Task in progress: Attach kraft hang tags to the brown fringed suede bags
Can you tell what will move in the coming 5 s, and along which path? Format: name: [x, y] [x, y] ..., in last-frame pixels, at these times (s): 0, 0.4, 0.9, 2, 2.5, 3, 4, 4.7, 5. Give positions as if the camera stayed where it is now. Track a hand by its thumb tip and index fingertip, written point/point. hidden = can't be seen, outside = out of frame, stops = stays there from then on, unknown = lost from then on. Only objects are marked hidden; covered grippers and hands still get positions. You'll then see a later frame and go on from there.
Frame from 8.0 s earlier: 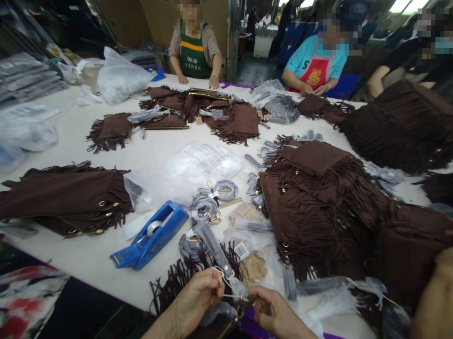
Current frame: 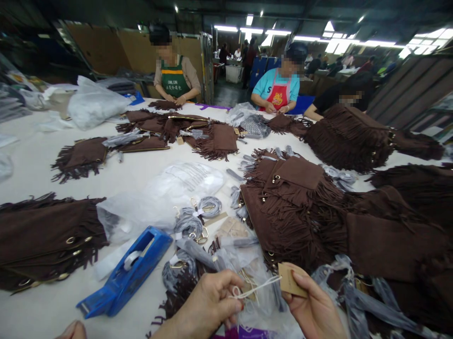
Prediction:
brown fringed suede bag: [191, 301] [202, 302] [215, 306] [210, 300] [216, 302] [213, 306] [214, 315] [212, 326] outside
kraft hang tag with string: [292, 280] [280, 286] hidden hidden hidden hidden hidden hidden hidden
left hand: [240, 308]/[244, 293] [231, 304]/[239, 306] [241, 332]/[242, 318] [206, 296]/[215, 279] [212, 302]/[219, 300] [207, 319]/[223, 298] [205, 328]/[223, 302] [215, 319]/[223, 313] [214, 320]/[218, 325]
right hand: [293, 274]/[288, 265] [288, 279]/[288, 268] [268, 314]/[265, 325] [231, 282]/[227, 277] [231, 286]/[224, 288] [231, 290]/[223, 287] [236, 301]/[235, 316] [235, 302]/[232, 315] [231, 319]/[232, 335]

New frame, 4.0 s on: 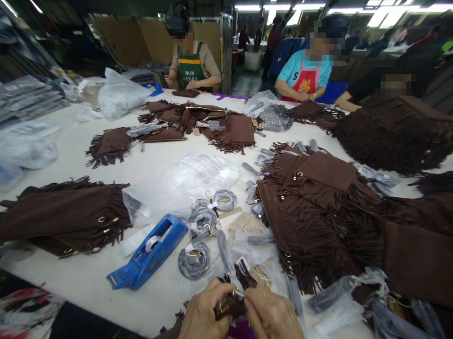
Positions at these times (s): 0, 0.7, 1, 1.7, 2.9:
brown fringed suede bag: [228, 309] [226, 319] outside outside [202, 335]
left hand: [219, 320]/[237, 297] [229, 314]/[237, 308] [228, 314]/[231, 319] [230, 320]/[233, 316] [230, 296]/[229, 303]
right hand: [250, 299]/[249, 313] [250, 299]/[246, 312] [245, 316]/[245, 331] [244, 324]/[243, 336] [231, 279]/[235, 291]

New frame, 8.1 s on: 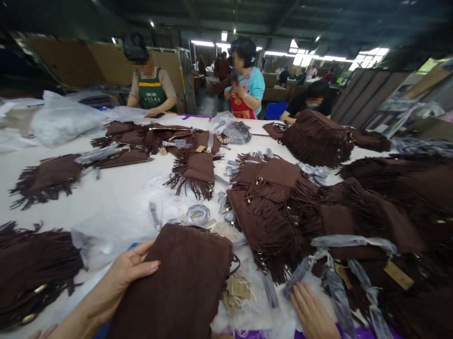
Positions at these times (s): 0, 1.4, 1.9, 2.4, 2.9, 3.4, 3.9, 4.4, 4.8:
brown fringed suede bag: [180, 282] hidden hidden [225, 325] outside outside outside outside outside
kraft hang tag with string: hidden [234, 285] [238, 283] [253, 271] [247, 275] [248, 268] hidden hidden hidden
right hand: [298, 318]/[281, 302] [251, 300]/[238, 277] [251, 286]/[239, 282] [255, 265]/[255, 274] [248, 269]/[247, 279] [252, 265]/[251, 272] [217, 304]/[210, 305] [243, 292]/[247, 301] [246, 312]/[241, 321]

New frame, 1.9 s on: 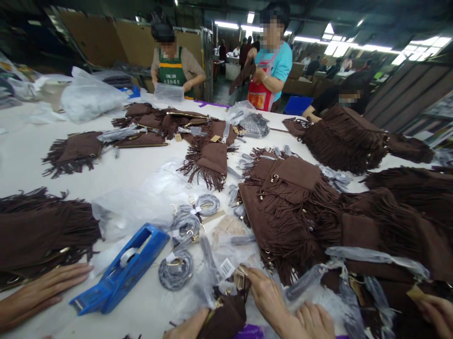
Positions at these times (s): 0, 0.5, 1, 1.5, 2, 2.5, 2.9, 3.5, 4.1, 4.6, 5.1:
brown fringed suede bag: hidden [227, 315] [209, 327] [175, 336] outside outside [177, 333] [170, 334] [165, 338] outside outside
kraft hang tag with string: [242, 277] [262, 269] [256, 272] [256, 265] hidden hidden hidden hidden hidden hidden hidden
right hand: [255, 282]/[242, 275] [265, 263]/[263, 273] [258, 267]/[255, 276] [261, 263]/[258, 269] [223, 295]/[215, 294] [250, 288]/[253, 297] [251, 308]/[244, 315] [244, 313]/[238, 314] [241, 312]/[245, 320] [241, 313]/[242, 316] [239, 314]/[239, 321]

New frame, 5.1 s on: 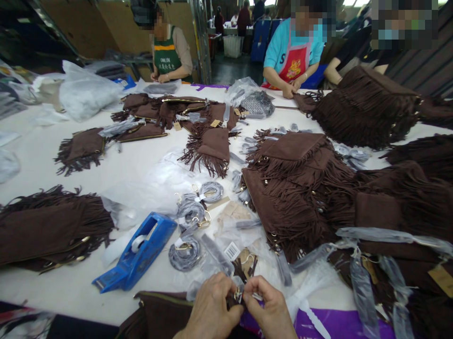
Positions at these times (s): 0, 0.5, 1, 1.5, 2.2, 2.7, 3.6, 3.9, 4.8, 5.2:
left hand: [232, 306]/[235, 302] [233, 304]/[235, 301] [232, 306]/[235, 302] [226, 293]/[235, 303] [225, 302]/[227, 307] [232, 321]/[238, 317] [227, 330]/[232, 334] [222, 317]/[225, 319] [229, 299]/[225, 295] [234, 293]/[228, 295]
right hand: [246, 294]/[246, 300] [243, 291]/[243, 299] [243, 295]/[236, 298] [243, 299]/[234, 307] [242, 304]/[235, 311] [242, 316]/[233, 322] [243, 329]/[236, 338] [244, 326]/[238, 331] [230, 283]/[234, 295] [234, 280]/[235, 294]

